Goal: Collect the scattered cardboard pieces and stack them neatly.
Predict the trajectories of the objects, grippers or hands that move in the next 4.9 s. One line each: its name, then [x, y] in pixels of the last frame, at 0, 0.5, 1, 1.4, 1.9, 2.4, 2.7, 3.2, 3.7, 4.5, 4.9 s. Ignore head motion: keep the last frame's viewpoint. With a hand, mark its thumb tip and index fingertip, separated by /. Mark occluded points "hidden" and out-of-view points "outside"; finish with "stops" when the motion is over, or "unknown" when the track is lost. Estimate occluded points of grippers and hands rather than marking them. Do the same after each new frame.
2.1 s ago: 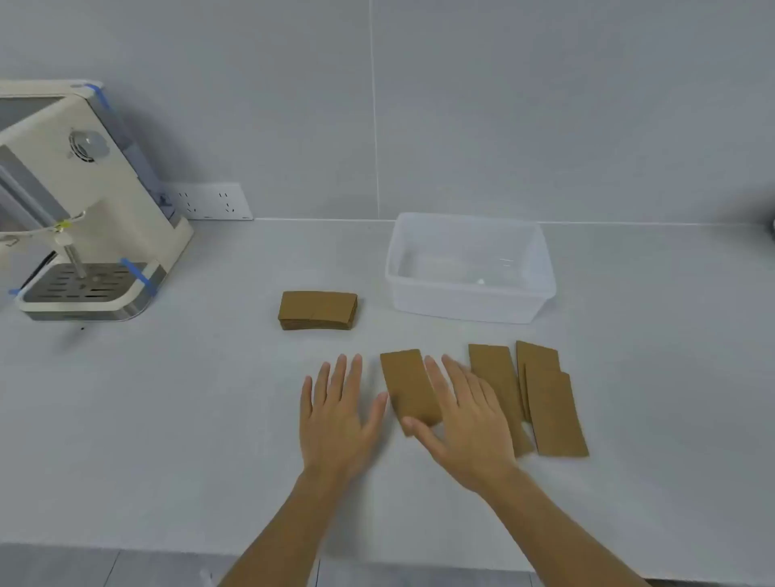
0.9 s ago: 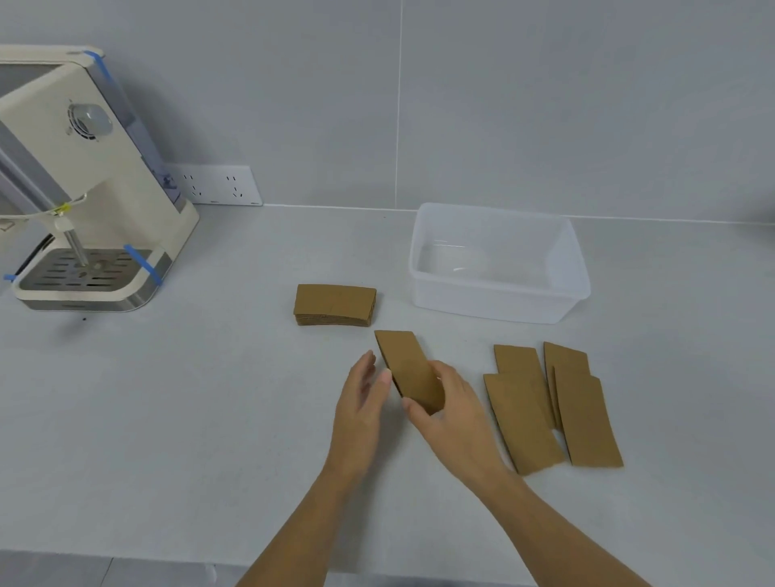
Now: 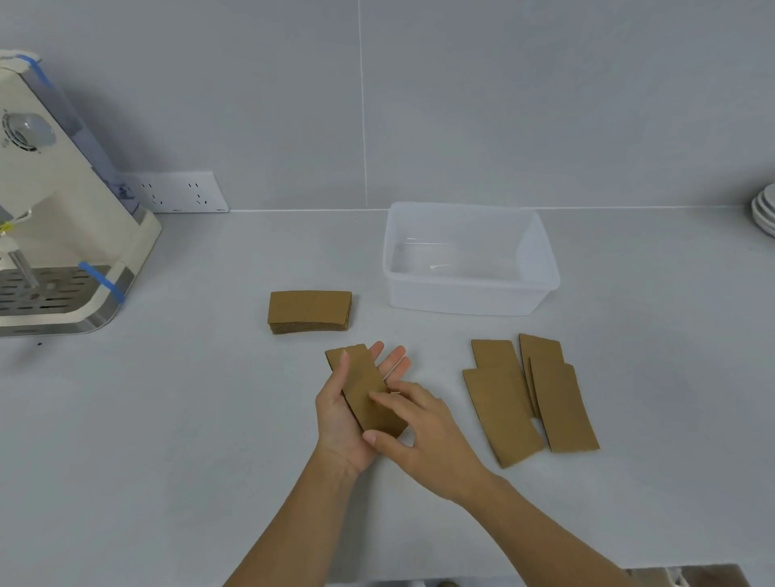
brown cardboard sleeve: [366, 390] [409, 404] [420, 417] [418, 422] hidden hidden hidden hidden hidden hidden hidden
brown cardboard sleeve: [503, 415] [477, 393] [480, 399] [456, 384] [413, 402] [414, 410] [423, 419] [439, 419] [452, 412] hidden hidden
brown cardboard sleeve: [563, 405] [563, 405] [563, 405] [563, 405] [563, 405] [563, 405] [563, 405] [556, 396] [560, 387] [449, 387] [444, 395]
left hand: [350, 350]/[389, 342] [393, 352]/[427, 351] [402, 365]/[437, 363] [401, 367]/[433, 366] [412, 374]/[447, 368] [437, 383]/[459, 374] [446, 377]/[468, 372] [463, 373]/[481, 373] [479, 366]/[494, 366] [420, 348]/[474, 356] [442, 355]/[459, 358]
right hand: [365, 431]/[366, 385] [466, 411]/[490, 392] [483, 441]/[505, 415] [460, 407]/[476, 373] [424, 444]/[423, 400] [439, 455]/[428, 405] [469, 426]/[469, 401] [537, 422]/[575, 395] [547, 409]/[572, 383] [455, 427]/[446, 382] [456, 434]/[441, 388]

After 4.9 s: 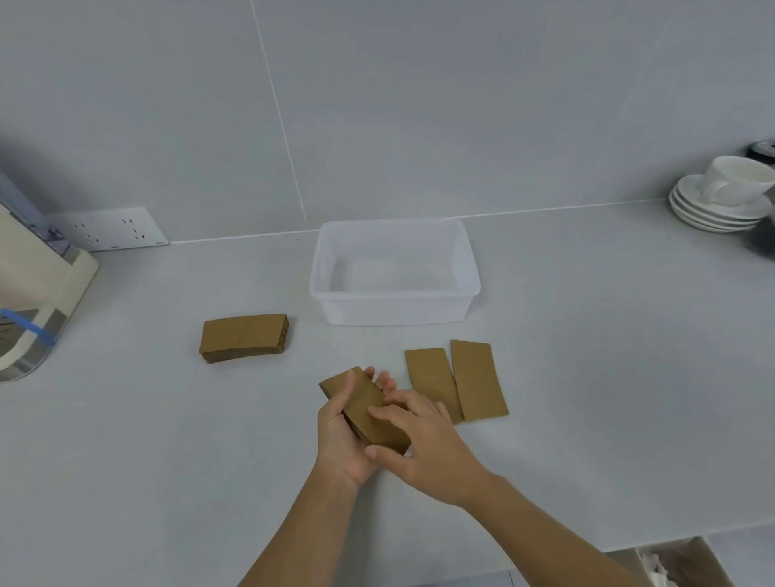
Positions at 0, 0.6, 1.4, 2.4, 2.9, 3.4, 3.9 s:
brown cardboard sleeve: [363, 408] [371, 415] [377, 397] hidden hidden hidden hidden
brown cardboard sleeve: [478, 379] [474, 367] [458, 344] [319, 389] [337, 397] [331, 405] [332, 406]
brown cardboard sleeve: [432, 380] [432, 380] [432, 380] [432, 380] [424, 368] [427, 377] [389, 368]
left hand: [358, 369]/[380, 370] [361, 370]/[377, 369] [355, 349]/[382, 351] [320, 362]/[343, 355] [340, 361]/[350, 353] [335, 369]/[346, 362] [337, 368]/[350, 360]
right hand: [368, 446]/[364, 402] [448, 385]/[495, 349] [449, 367]/[474, 341] [343, 417]/[344, 388] [386, 381]/[405, 375] [412, 403]/[442, 368] [382, 383]/[397, 354]

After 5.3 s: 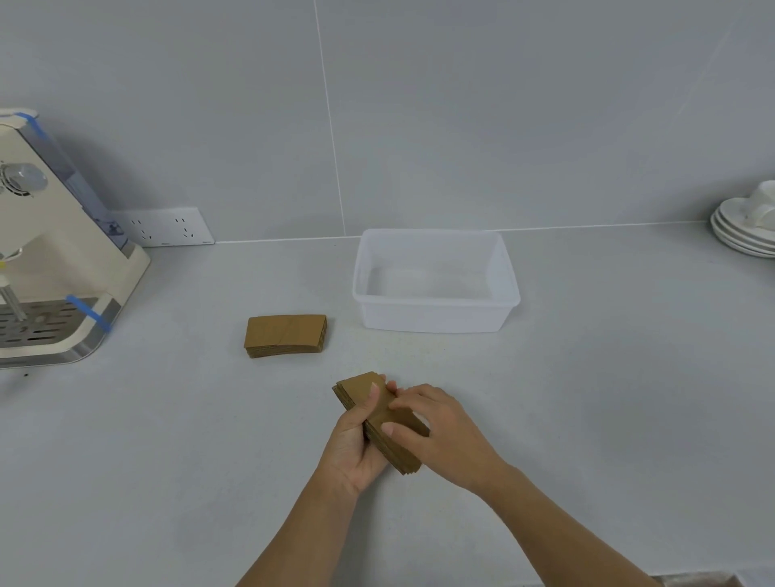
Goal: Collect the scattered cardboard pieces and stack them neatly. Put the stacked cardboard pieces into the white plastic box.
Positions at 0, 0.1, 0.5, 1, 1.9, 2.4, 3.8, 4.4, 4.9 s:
brown cardboard sleeve: [381, 420] [389, 427] [422, 461] [434, 424] [422, 388] [361, 364] [281, 325] [281, 325] [277, 335]
left hand: [382, 385]/[394, 377] [394, 389]/[404, 380] [447, 450]/[457, 420] [449, 434]/[463, 417] [393, 403]/[391, 392] [329, 374]/[322, 362] [258, 325]/[251, 328] [272, 324]/[257, 323] [274, 343]/[259, 333]
right hand: [383, 420]/[383, 398] [397, 404]/[393, 386] [419, 400]/[403, 379] [445, 384]/[443, 369] [455, 369]/[455, 360] [397, 353]/[400, 351] [310, 321]/[312, 318] [292, 320]/[319, 319] [290, 335]/[303, 331]

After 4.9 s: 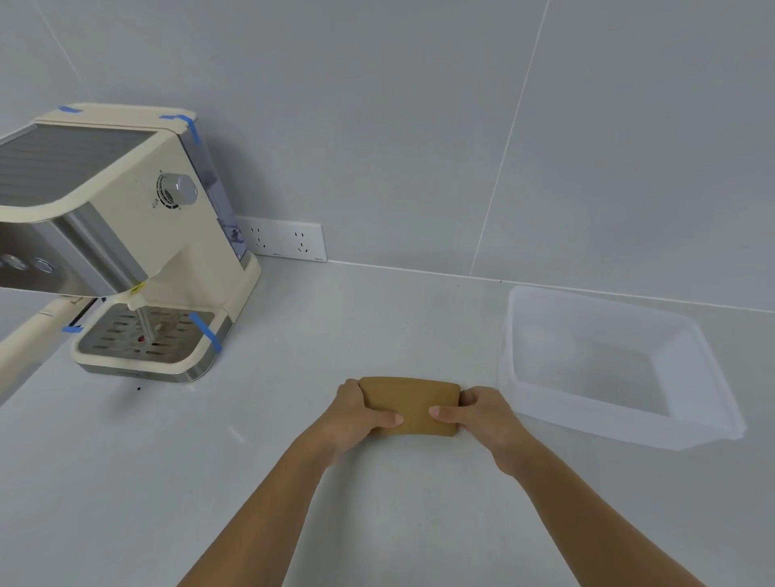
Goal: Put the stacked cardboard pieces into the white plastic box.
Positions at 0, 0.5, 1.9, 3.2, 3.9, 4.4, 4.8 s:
stack of brown cardboard sleeves: [409, 407] [403, 428] [409, 458] [408, 453] [479, 383] [595, 317] [614, 322]
left hand: [408, 418]/[379, 390] [370, 393]/[377, 404] [371, 422]/[384, 435] [381, 472]/[376, 431] [445, 395]/[429, 350] [559, 313]/[538, 279] [589, 313]/[584, 309]
right hand: [427, 412]/[438, 406] [411, 454]/[430, 398] [440, 417]/[432, 440] [439, 480]/[441, 430] [510, 403]/[523, 363] [633, 329]/[638, 297] [648, 330]/[633, 317]

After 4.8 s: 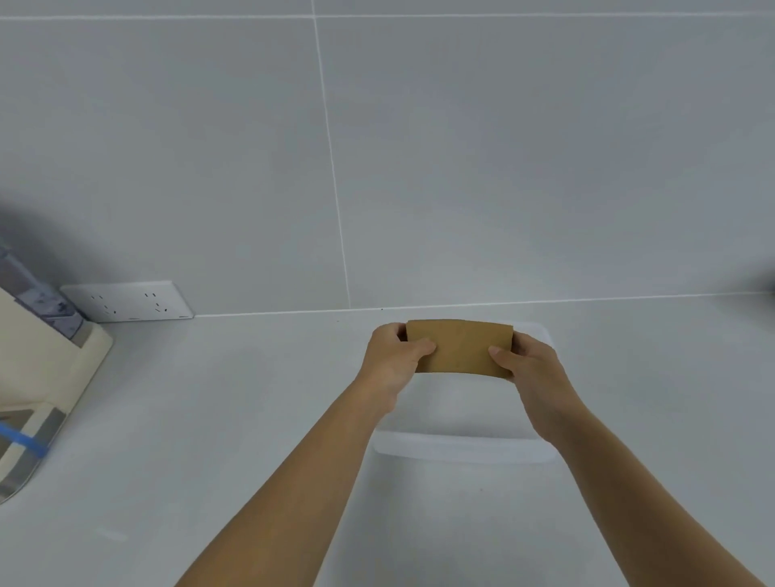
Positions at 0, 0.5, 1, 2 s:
stack of brown cardboard sleeves: [459, 347] [454, 361] stops
left hand: [434, 343]/[433, 338] [431, 354]/[419, 356] [433, 359]/[422, 357] [435, 337]/[418, 343]
right hand: [491, 350]/[479, 338] [483, 360]/[481, 363] [484, 366]/[482, 368] [485, 350]/[490, 363]

